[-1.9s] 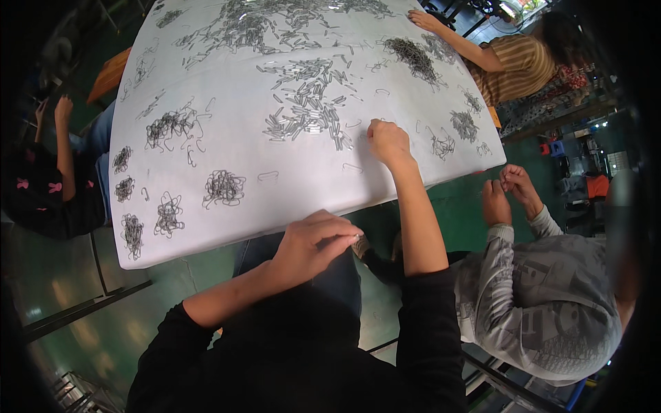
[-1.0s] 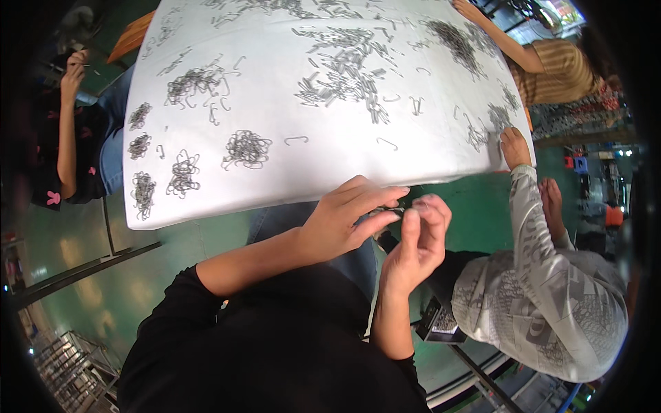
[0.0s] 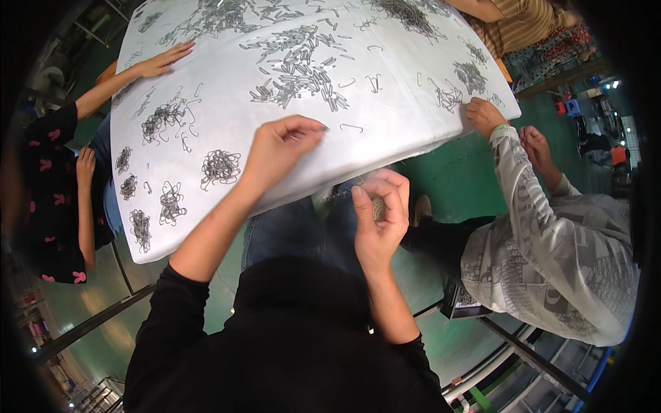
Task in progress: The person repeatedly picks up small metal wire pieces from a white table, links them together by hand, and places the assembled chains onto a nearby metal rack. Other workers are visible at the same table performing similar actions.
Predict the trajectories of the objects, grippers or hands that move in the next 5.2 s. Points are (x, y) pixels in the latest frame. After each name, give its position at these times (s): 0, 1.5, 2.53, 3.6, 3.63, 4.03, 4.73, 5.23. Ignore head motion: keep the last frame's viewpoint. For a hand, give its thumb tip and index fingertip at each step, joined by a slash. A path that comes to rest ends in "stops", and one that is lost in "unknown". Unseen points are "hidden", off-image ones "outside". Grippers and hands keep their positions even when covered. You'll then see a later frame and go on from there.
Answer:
linked metal wire chain: (339, 193) (338, 192) (345, 198) (344, 197) (345, 198) (346, 204) (340, 191) (347, 182)
metal wire hook: hidden (362, 94) (362, 94) (362, 94) (362, 94) (362, 94) (379, 129) (375, 171)
small metal clip: hidden hidden (338, 95) (361, 192) (362, 193) (360, 206) hidden hidden
left hand: (315, 138)/(317, 130) (354, 193)/(362, 182) (340, 98)/(338, 93) (351, 202)/(357, 194) (349, 203)/(356, 194) (350, 209)/(359, 203) (346, 196)/(354, 185) (357, 187)/(365, 168)
right hand: (355, 189)/(362, 187) (387, 116)/(384, 118) (376, 201)/(383, 198) (347, 211)/(353, 206) (347, 209)/(354, 205) (380, 135)/(379, 134) (382, 141)/(382, 136) (378, 177)/(381, 173)

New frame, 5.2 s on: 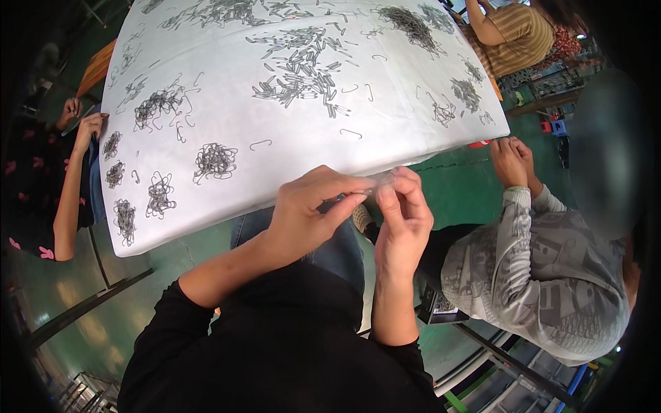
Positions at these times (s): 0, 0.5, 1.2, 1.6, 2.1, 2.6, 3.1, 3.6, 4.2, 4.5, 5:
linked metal wire chain: (349, 193) (351, 183) (350, 188) (353, 185) (339, 202) (347, 195) (360, 188) (345, 197) (366, 183) (365, 177) (370, 190)
metal wire hook: (351, 132) (351, 132) (351, 132) (351, 132) (350, 134) (376, 198) (386, 194) (389, 195) hidden hidden hidden
metal wire hook: (350, 90) (350, 90) (350, 90) (350, 90) (350, 90) (350, 90) (350, 90) (350, 90) (350, 90) (350, 90) (374, 95)
small metal clip: hidden (339, 102) (377, 164) (369, 184) hidden hidden hidden hidden hidden hidden hidden
small metal clip: hidden hidden hidden hidden hidden hidden hidden (347, 113) (386, 163) (387, 177) hidden
left hand: (357, 198)/(369, 181) (337, 105)/(337, 101) (368, 171)/(369, 167) (359, 191)/(365, 181) (342, 205)/(351, 199) (352, 201)/(360, 189) (342, 171)/(350, 148) (345, 121)/(347, 114) (371, 174)/(376, 166) (374, 179)/(379, 170) (377, 194)/(383, 186)
right hand: (379, 191)/(383, 187) (371, 190)/(381, 187) (361, 187)/(367, 183) (377, 171)/(376, 164) (355, 138)/(355, 132) (386, 199)/(389, 192) (373, 198)/(381, 194) (379, 202)/(389, 195) (366, 192)/(373, 183) (388, 169)/(388, 164) (372, 101)/(374, 102)

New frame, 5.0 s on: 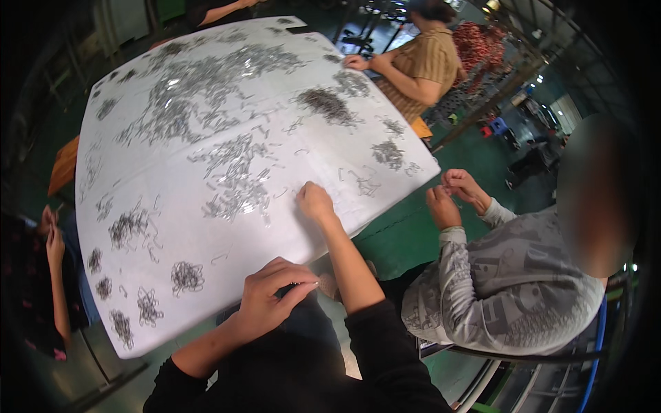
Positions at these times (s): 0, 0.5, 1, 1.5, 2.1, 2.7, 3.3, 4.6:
linked metal wire chain: (305, 284) (327, 272) (368, 277) (426, 336) outside outside outside hidden
metal wire hook: (302, 190) (354, 276) (404, 283) hidden hidden hidden hidden hidden
left hand: (311, 285)/(313, 278) (333, 279)/(339, 269) (348, 260)/(356, 232) (325, 256)/(339, 244) (318, 238)/(334, 235) (315, 232)/(324, 236) (312, 229)/(316, 234) (321, 244)/(329, 244)
right hand: (302, 194)/(304, 193) (359, 271)/(361, 267) (392, 279)/(402, 273) (592, 359)/(594, 343) unknown

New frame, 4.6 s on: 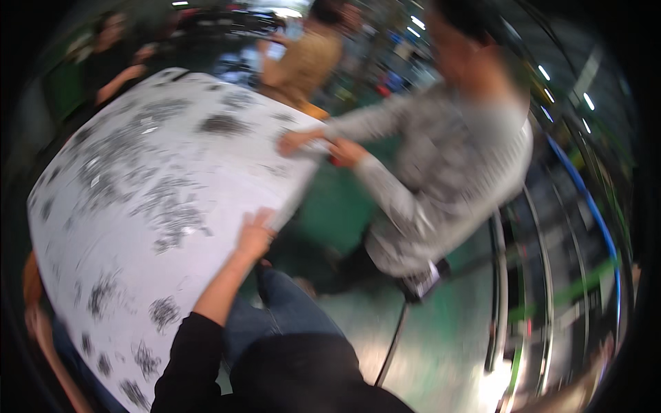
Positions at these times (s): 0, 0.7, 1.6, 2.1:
left hand: (266, 241)/(273, 238) (253, 227)/(258, 228) stops

